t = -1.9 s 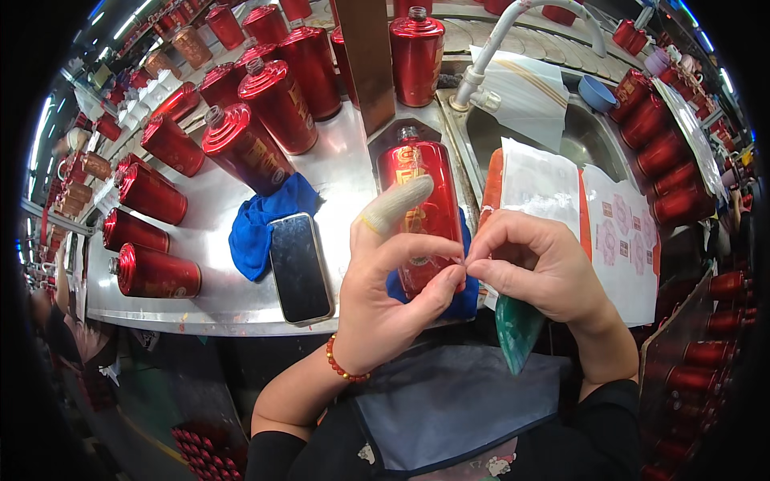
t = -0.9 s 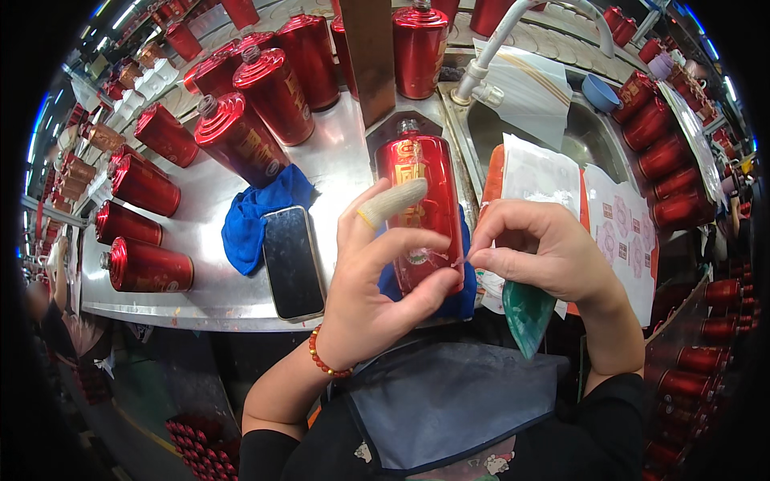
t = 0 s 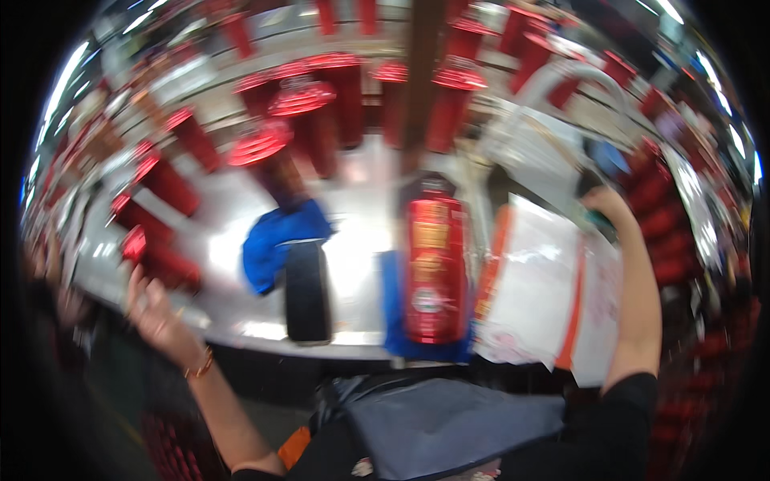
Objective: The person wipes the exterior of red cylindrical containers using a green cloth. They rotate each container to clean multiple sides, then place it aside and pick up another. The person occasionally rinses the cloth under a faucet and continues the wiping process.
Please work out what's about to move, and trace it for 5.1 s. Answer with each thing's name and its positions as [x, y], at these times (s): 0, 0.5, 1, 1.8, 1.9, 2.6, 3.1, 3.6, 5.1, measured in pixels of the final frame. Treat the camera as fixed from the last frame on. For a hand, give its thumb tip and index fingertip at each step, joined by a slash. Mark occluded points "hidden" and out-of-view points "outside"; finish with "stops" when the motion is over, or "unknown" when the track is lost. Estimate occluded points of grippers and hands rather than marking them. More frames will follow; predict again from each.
red bottle with gold characters: [162, 262] [163, 254] [338, 379] [459, 400] [462, 402] [465, 403] [464, 403] [465, 399] [458, 399]
green squeegee: [599, 221] [617, 206] [528, 431] [509, 471] [512, 471] [528, 472] [529, 468] [535, 464] outside
small translucent pink decal: [476, 324] [470, 361] [461, 402] [466, 429] [474, 429] [478, 427] [477, 427] [481, 430] [466, 411]
left hand: [153, 287]/[137, 271] [193, 255]/[149, 243] [337, 417]/[331, 305] [457, 393]/[451, 324] [463, 403]/[455, 328] [463, 431]/[460, 332] [464, 425]/[461, 334] [476, 418]/[465, 337] [458, 394]/[461, 345]
right hand: [583, 201]/[587, 201] [614, 190]/[619, 192] [496, 396]/[492, 388] [481, 437]/[482, 428] [488, 434]/[492, 427] [499, 446]/[505, 438] [498, 445]/[503, 437] [503, 445]/[505, 438] [513, 466]/[512, 461]

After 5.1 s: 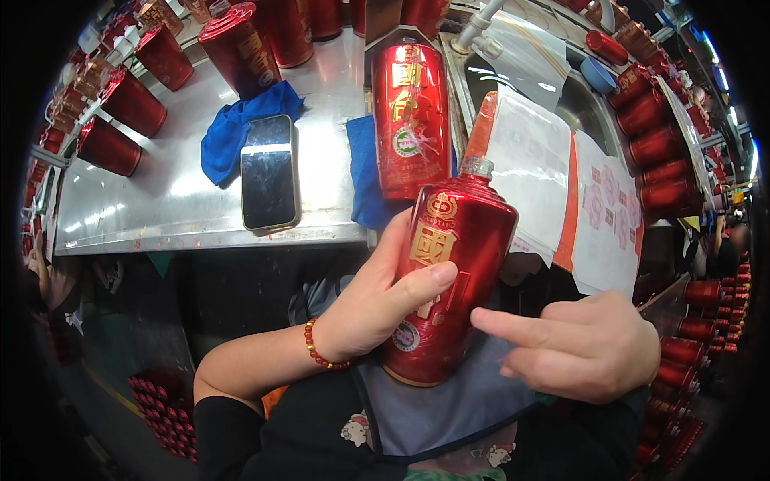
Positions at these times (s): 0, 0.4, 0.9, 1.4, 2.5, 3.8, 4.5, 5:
red bottle with gold characters: [449, 280] [449, 282] [450, 283] [453, 283] [444, 279] [441, 283] [430, 276] [419, 288]
green squeegee: [547, 396] [545, 387] [542, 375] [539, 362] [506, 335] [486, 351] [475, 371] [468, 376]
small translucent pink decal: [461, 292] [464, 289] [465, 293] [473, 298] [456, 292] [452, 303] [440, 295] [426, 304]
left hand: [449, 257]/[444, 213] [448, 262]/[444, 214] [450, 259]/[442, 211] [475, 313]/[441, 205] [455, 310]/[424, 207] [449, 282]/[439, 215] [437, 290]/[417, 219] [438, 298]/[409, 226]
right hand: [530, 368]/[530, 359] [519, 355]/[513, 344] [516, 368]/[507, 358] [492, 315]/[502, 299] [466, 295]/[506, 180] [458, 323]/[506, 198] [438, 324]/[476, 207] [431, 331]/[459, 219]

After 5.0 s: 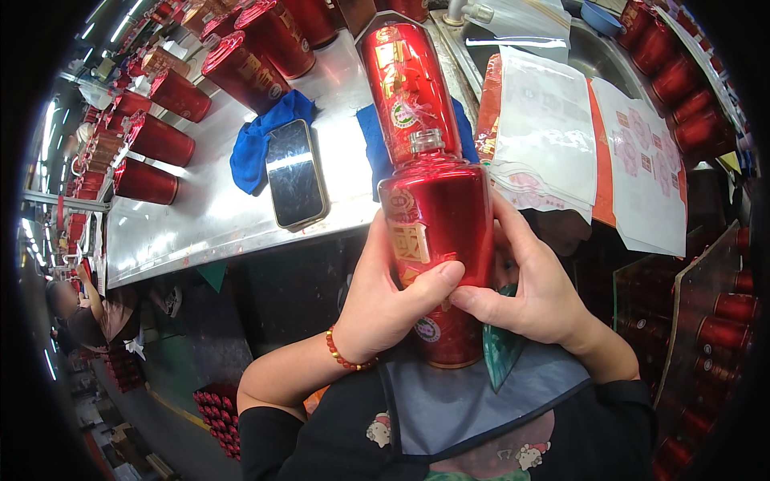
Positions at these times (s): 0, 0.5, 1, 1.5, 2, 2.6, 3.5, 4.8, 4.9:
green squeegee: [502, 346] [503, 345] [497, 343] [498, 339] [498, 336] [508, 312] [507, 313] [506, 332] [504, 332]
left hand: [458, 262]/[428, 197] [440, 253]/[426, 196] [442, 246]/[426, 194] [423, 237]/[429, 193] [426, 242]/[424, 194] [464, 282]/[426, 196] [463, 283]/[420, 195] [451, 242]/[432, 195] [448, 242]/[432, 196]

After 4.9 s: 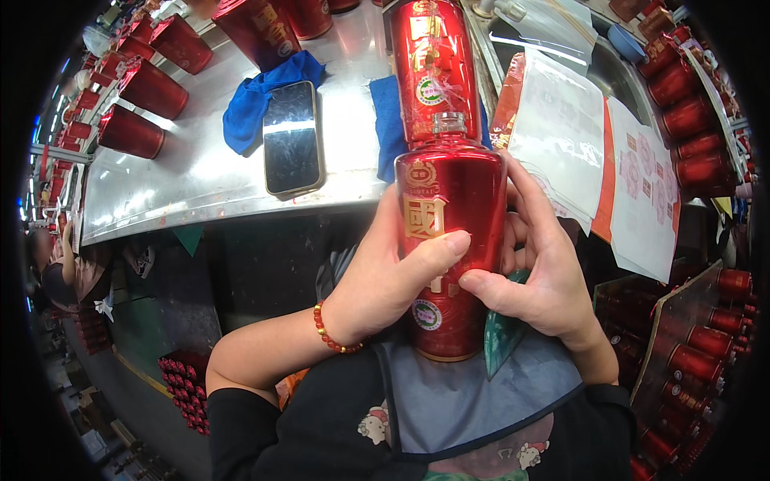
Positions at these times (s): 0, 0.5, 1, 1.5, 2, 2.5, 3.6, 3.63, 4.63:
green squeegee: [502, 333] [500, 333] [498, 333] [526, 311] [504, 309] [518, 308] [511, 326] [511, 326] [500, 330]
small translucent pink decal: [458, 261] [461, 255] [457, 256] [455, 255] [459, 254] [459, 253] [461, 257] [461, 257] [460, 245]
left hand: [461, 232]/[441, 182] [458, 224]/[448, 178] [460, 223]/[451, 180] [442, 236]/[441, 185] [464, 275]/[438, 186] [453, 262]/[434, 186] [467, 241]/[448, 185] [467, 241]/[448, 185] unknown

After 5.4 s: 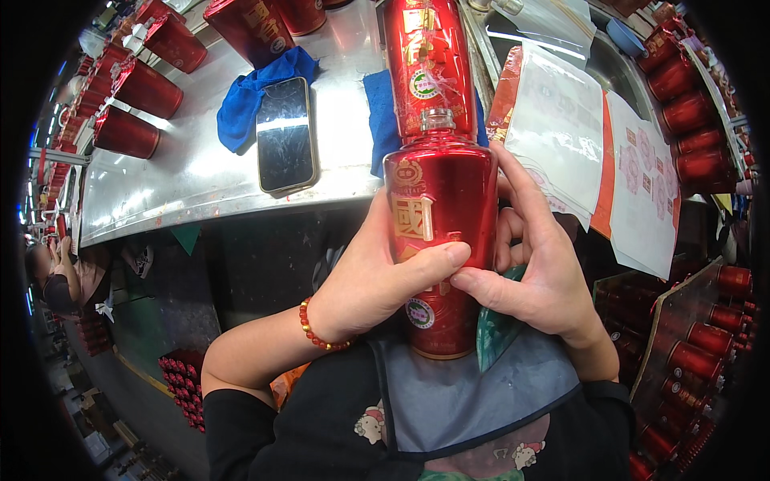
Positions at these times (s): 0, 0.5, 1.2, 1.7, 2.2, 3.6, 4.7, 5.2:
green squeegee: [497, 328] [497, 328] [578, 226] [528, 196] [526, 205] [514, 287] [496, 329] [533, 296]
small translucent pink decal: [454, 242] [454, 241] [461, 246] [461, 246] [460, 248] [464, 265] [458, 258] [462, 257]
right hand: [462, 280]/[497, 149] [462, 280]/[495, 149] [592, 148]/[532, 144] [514, 224]/[510, 166] [524, 224]/[516, 185] [528, 318]/[507, 294] [497, 314]/[492, 267] [514, 299]/[490, 269]

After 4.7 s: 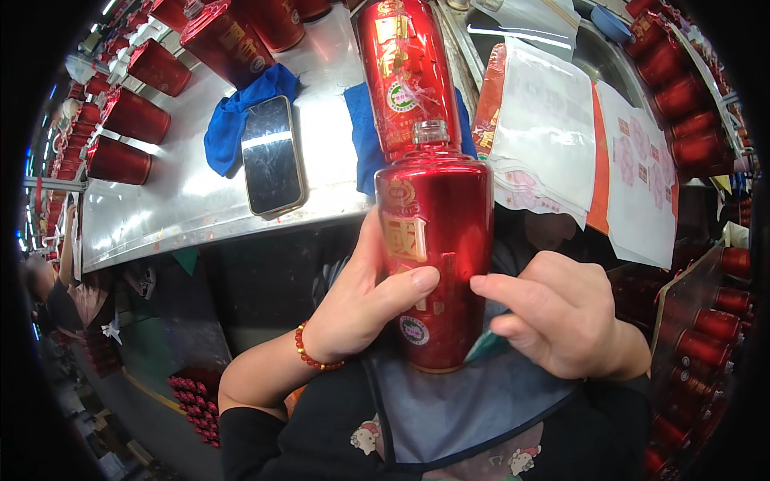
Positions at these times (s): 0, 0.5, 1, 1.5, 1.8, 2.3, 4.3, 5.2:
red bottle with gold characters: [436, 255] [438, 256] [438, 256] [444, 257] [448, 259] [463, 261] hidden hidden
green squeegee: [488, 343] [526, 307] [557, 273] [581, 242] [571, 239] [572, 212] [724, 373] [565, 319]
left hand: [431, 269]/[416, 194] [437, 267]/[420, 194] [434, 258]/[422, 193] [454, 271]/[429, 201] [467, 279]/[438, 201] [464, 269]/[445, 198] [402, 112]/[367, 56] [503, 179]/[507, 169]
right hand: [489, 328]/[483, 281] [508, 310]/[480, 283] [507, 307]/[495, 291] [563, 174]/[546, 195] [548, 163]/[527, 195] [524, 134]/[498, 131] unknown

